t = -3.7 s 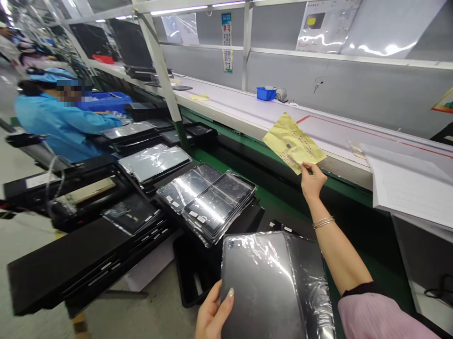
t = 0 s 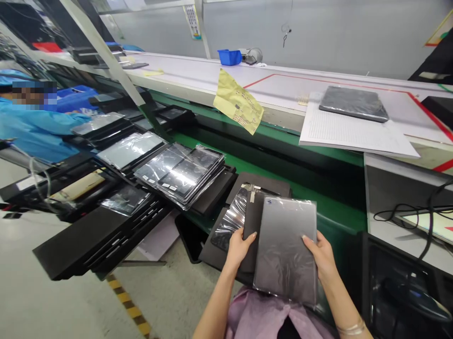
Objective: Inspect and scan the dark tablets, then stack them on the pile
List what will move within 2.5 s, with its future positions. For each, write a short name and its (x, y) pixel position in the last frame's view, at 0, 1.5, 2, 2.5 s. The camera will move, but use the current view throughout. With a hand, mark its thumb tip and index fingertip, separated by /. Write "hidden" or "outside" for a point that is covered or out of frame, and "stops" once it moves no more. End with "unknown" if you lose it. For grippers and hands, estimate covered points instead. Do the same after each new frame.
dark tablet with grey back: (286, 249) (363, 289) (339, 286) (319, 284)
black foam separator sheet: (253, 226) (273, 218) stops
left hand: (256, 233)/(251, 231) (305, 262)/(311, 259) unknown
right hand: (303, 237)/(304, 229) (404, 318)/outside unknown

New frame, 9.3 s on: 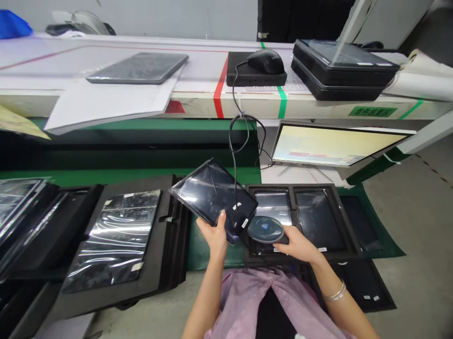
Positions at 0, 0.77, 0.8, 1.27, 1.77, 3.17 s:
dark tablet with grey back: hidden (214, 194) (215, 194) (188, 212) (216, 214) (366, 220)
handheld barcode scanner: (268, 230) (266, 226) (266, 225) (274, 212) (277, 215) (277, 215)
right hand: (276, 244)/(269, 236) (273, 240)/(266, 232) (273, 240)/(267, 231) (276, 222)/(277, 215) (264, 287)/(266, 240) (389, 238)/(380, 237)

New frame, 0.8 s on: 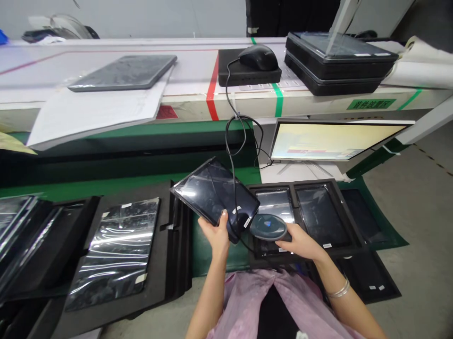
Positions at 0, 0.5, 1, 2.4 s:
dark tablet with grey back: (215, 199) (189, 219) (218, 220) (368, 212)
handheld barcode scanner: (270, 227) (276, 212) (280, 215) (280, 215)
left hand: (225, 211)/(211, 214) (201, 229)/(181, 233) (222, 254)/(210, 237) (355, 249)/(347, 253)
right hand: (278, 241)/(271, 233) (279, 222)/(279, 215) (273, 293)/(271, 242) (392, 229)/(382, 228)

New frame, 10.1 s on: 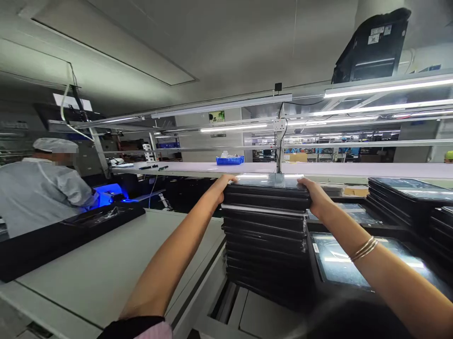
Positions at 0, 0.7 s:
right hand: (295, 177)/(298, 182) (289, 208)/(282, 185)

